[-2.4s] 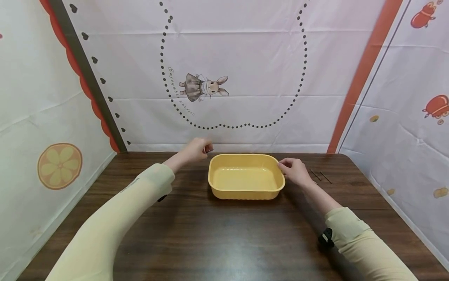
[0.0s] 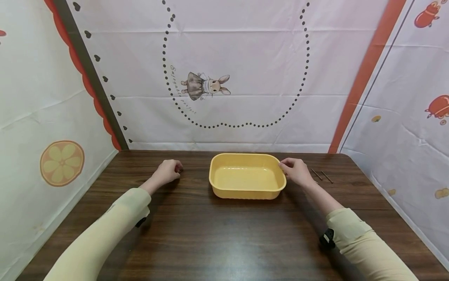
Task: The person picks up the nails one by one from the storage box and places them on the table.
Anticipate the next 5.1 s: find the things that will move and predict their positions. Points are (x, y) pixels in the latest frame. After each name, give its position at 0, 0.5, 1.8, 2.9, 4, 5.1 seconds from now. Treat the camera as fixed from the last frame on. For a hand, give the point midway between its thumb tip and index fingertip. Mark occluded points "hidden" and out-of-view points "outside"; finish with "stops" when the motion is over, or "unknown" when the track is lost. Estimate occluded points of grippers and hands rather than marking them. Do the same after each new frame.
left hand: (176, 172) (177, 173) (190, 156) (229, 137) (248, 167) (245, 187)

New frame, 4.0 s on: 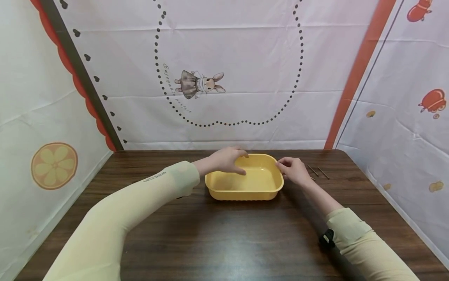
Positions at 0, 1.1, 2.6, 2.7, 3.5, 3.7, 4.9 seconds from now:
left hand: (244, 166) (241, 186) (245, 190) (245, 189) (243, 190) (243, 190) (232, 161)

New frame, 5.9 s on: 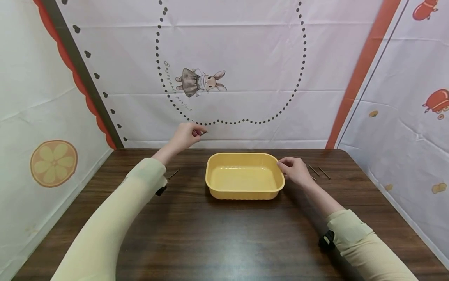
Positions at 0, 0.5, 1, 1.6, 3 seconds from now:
thin dark metal nail: (203, 133) (182, 139) (168, 148) (152, 159) (151, 167)
left hand: (199, 134) (178, 140) (166, 149) (149, 159) (147, 168)

